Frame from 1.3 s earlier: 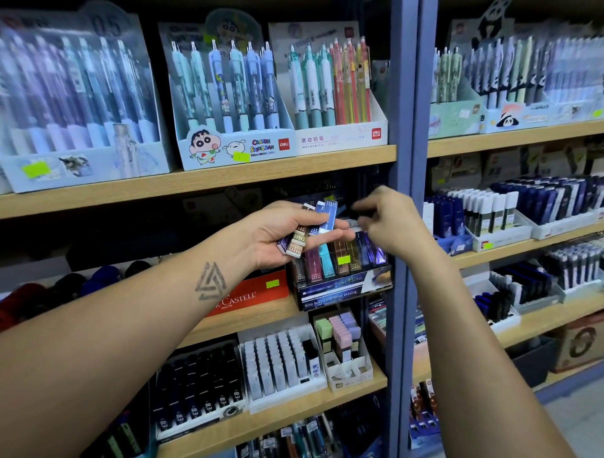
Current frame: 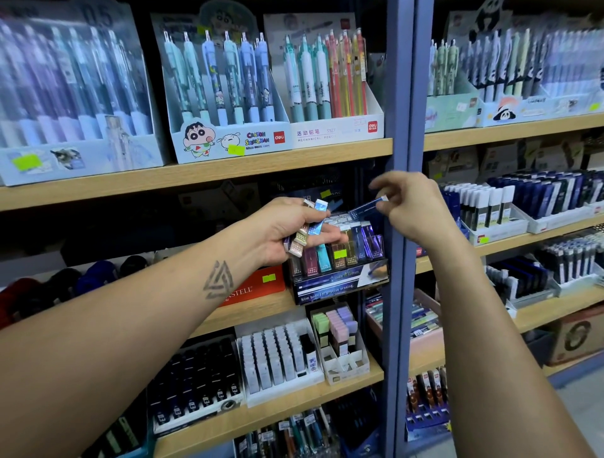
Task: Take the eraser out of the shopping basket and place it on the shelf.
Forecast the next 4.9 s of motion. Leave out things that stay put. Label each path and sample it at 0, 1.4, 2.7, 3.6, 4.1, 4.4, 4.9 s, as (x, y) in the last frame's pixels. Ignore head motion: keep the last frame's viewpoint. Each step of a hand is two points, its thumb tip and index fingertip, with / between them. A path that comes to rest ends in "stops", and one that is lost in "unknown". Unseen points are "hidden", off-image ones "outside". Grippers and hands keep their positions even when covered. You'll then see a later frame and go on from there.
blue lead refill case: (317, 215) (352, 207) (357, 230) hidden hidden hidden hidden
rose-gold lead refill case: hidden (318, 206) (326, 223) (340, 222) (350, 211) (350, 219) (347, 207)
gold lead refill case: (299, 241) (301, 244) (309, 243) (297, 256) (295, 222) (300, 226) (305, 233)
purple lead refill case: hidden hidden (299, 241) (284, 240) (276, 239) (279, 239) (281, 246)
left hand: (327, 219)/(329, 217) (338, 222)/(337, 215) (332, 214)/(339, 219) (337, 225)/(343, 232) (314, 216)/(317, 216) (310, 221)/(317, 219) (315, 225)/(326, 222)
right hand: (380, 204)/(373, 191) (362, 196)/(360, 188) (365, 226)/(348, 214) (349, 212)/(348, 200) (359, 199)/(358, 191) (354, 206)/(353, 198) (352, 194)/(352, 185)

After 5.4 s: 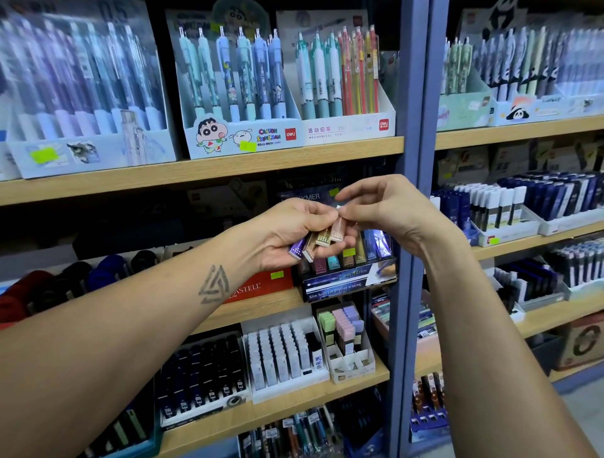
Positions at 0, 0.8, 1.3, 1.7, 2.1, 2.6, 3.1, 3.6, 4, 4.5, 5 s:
rose-gold lead refill case: (339, 227) (319, 216) (319, 218) (318, 214) (314, 211) (302, 190) hidden hidden hidden hidden hidden
gold lead refill case: (324, 235) (362, 218) (355, 221) (356, 234) (358, 241) hidden hidden hidden hidden hidden hidden
brown lead refill case: (310, 246) (296, 238) (298, 240) (297, 236) (300, 233) (307, 220) (321, 209) (323, 203) (328, 194) (324, 212) (317, 220)
purple lead refill case: (298, 246) (287, 240) (288, 243) (286, 239) (290, 238) (286, 224) (291, 244) (289, 243) (276, 235) (272, 234) (269, 233)
left hand: (337, 221)/(349, 226) (316, 217)/(320, 210) (318, 219)/(322, 210) (316, 215)/(319, 207) (311, 211)/(312, 200) (298, 190)/(309, 191) (315, 205)/(321, 200) (315, 210)/(322, 203) (297, 209)/(309, 197) (275, 224)/(308, 219) (271, 228)/(308, 225)
right hand: (342, 214)/(340, 205) (368, 200)/(366, 195) (361, 212)/(352, 199) (362, 215)/(348, 216) (350, 205)/(341, 201) (315, 243)/(321, 222) (324, 226)/(329, 223) (312, 223)/(328, 202) (341, 195)/(340, 187) (332, 209)/(332, 202) (318, 221)/(314, 214)

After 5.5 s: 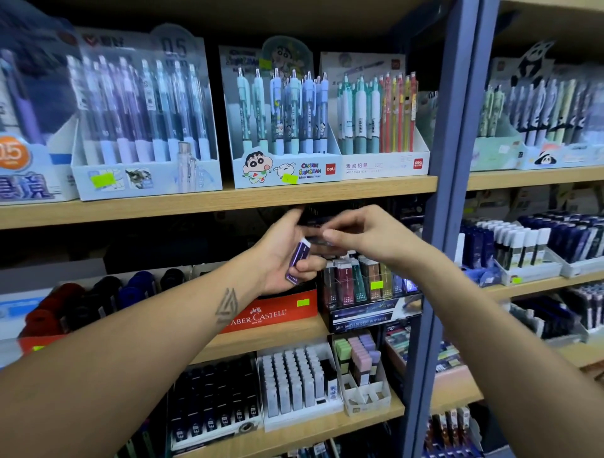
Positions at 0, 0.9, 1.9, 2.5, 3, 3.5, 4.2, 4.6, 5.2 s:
purple lead refill case: (298, 261) (414, 247) hidden hidden hidden hidden hidden hidden hidden
left hand: (309, 207)/(334, 237) (371, 274)/(377, 248) (339, 261)/(351, 244) outside outside outside outside outside outside
right hand: (324, 239)/(320, 237) (423, 235)/(420, 231) (403, 242)/(383, 236) outside outside outside outside outside outside

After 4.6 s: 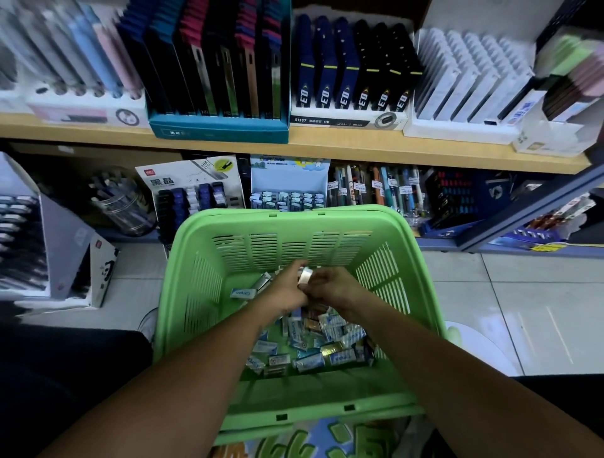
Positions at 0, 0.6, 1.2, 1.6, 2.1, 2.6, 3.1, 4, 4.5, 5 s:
pink and maroon refill cases: hidden hidden hidden hidden hidden hidden (324, 270) outside hidden hidden
bunch of lead refill cases: (304, 277) (278, 299) (282, 302) (291, 299) (303, 296) (299, 288) (293, 278) hidden hidden hidden
left hand: (306, 301)/(310, 266) (278, 295)/(285, 286) (283, 295)/(289, 288) (311, 270)/(308, 279) (309, 308)/(309, 302) (308, 310)/(311, 305) (317, 257)/(307, 269) unknown
right hand: (303, 291)/(301, 287) (339, 287)/(340, 274) (323, 302)/(328, 295) (302, 292)/(301, 293) (339, 307)/(337, 292) (329, 313)/(335, 301) (330, 279)/(330, 277) unknown

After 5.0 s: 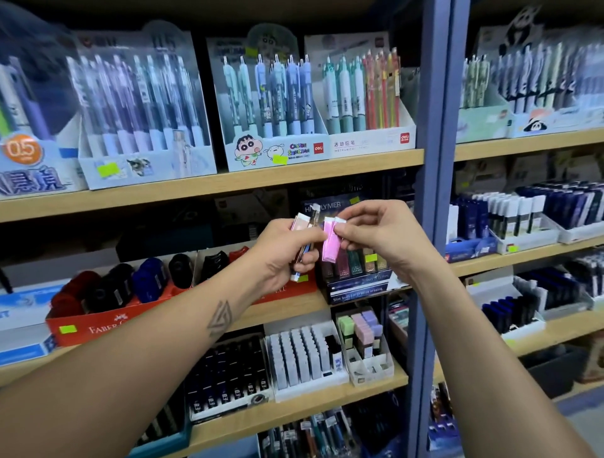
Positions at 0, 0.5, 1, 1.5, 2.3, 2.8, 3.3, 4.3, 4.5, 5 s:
pink and maroon refill cases: (332, 240) (331, 211) (319, 232) (315, 237) hidden hidden hidden hidden hidden hidden
bunch of lead refill cases: (304, 236) (268, 233) (278, 232) (286, 238) (283, 267) (308, 266) (307, 263) (295, 285) (295, 286) (289, 279)
copper and white lead refill case: hidden hidden hidden hidden (316, 241) (346, 226) (332, 248) (310, 256) (310, 255) (310, 247)
left hand: (328, 238)/(327, 237) (283, 235)/(285, 243) (295, 228)/(294, 235) (304, 229)/(301, 236) (312, 249)/(319, 251) (328, 238)/(339, 250) (309, 220)/(335, 260) (314, 243)/(329, 272) (313, 239)/(326, 266) (308, 232)/(320, 248)
right hand: (337, 229)/(338, 218) (343, 208)/(344, 199) (324, 226)/(325, 219) (318, 234)/(311, 230) (327, 228)/(322, 223) (362, 221)/(354, 210) (343, 241)/(338, 231) (326, 249)/(326, 235) (321, 248)/(321, 234) (317, 250)/(318, 232)

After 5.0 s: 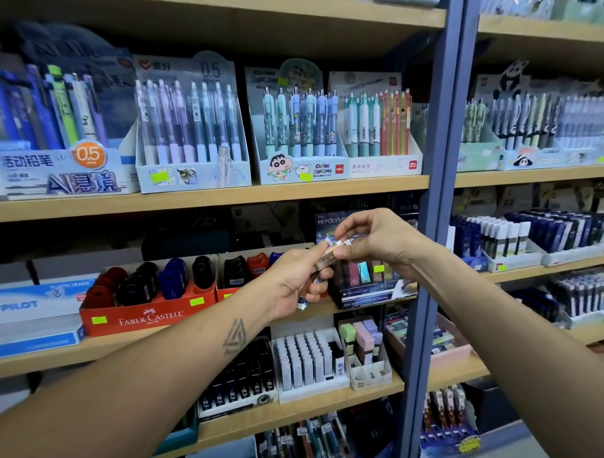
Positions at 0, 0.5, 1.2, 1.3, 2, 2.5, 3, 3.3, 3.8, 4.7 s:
bunch of lead refill cases: (310, 283) (304, 293) (293, 259) (292, 261) (286, 272) (297, 267) (290, 267) (301, 267) (314, 269) (349, 225)
copper and white lead refill case: (329, 256) (323, 261) (323, 227) (332, 226) (336, 239) (331, 243) hidden hidden hidden hidden
left hand: (329, 243)/(338, 257) (325, 242)/(332, 271) (306, 224)/(312, 243) (306, 231)/(306, 244) (313, 244)/(315, 247) (319, 244)/(316, 253) (308, 227)/(311, 238) (306, 212)/(327, 242) (306, 283)/(321, 257) (361, 235)/(367, 229)
right hand: (336, 259)/(337, 243) (328, 262)/(327, 247) (334, 225)/(333, 218) (340, 225)/(341, 219) (341, 241)/(336, 235) (331, 246)/(326, 236) (336, 238)/(329, 243) (303, 245)/(309, 250) (324, 250)/(320, 243) (363, 245)/(367, 231)

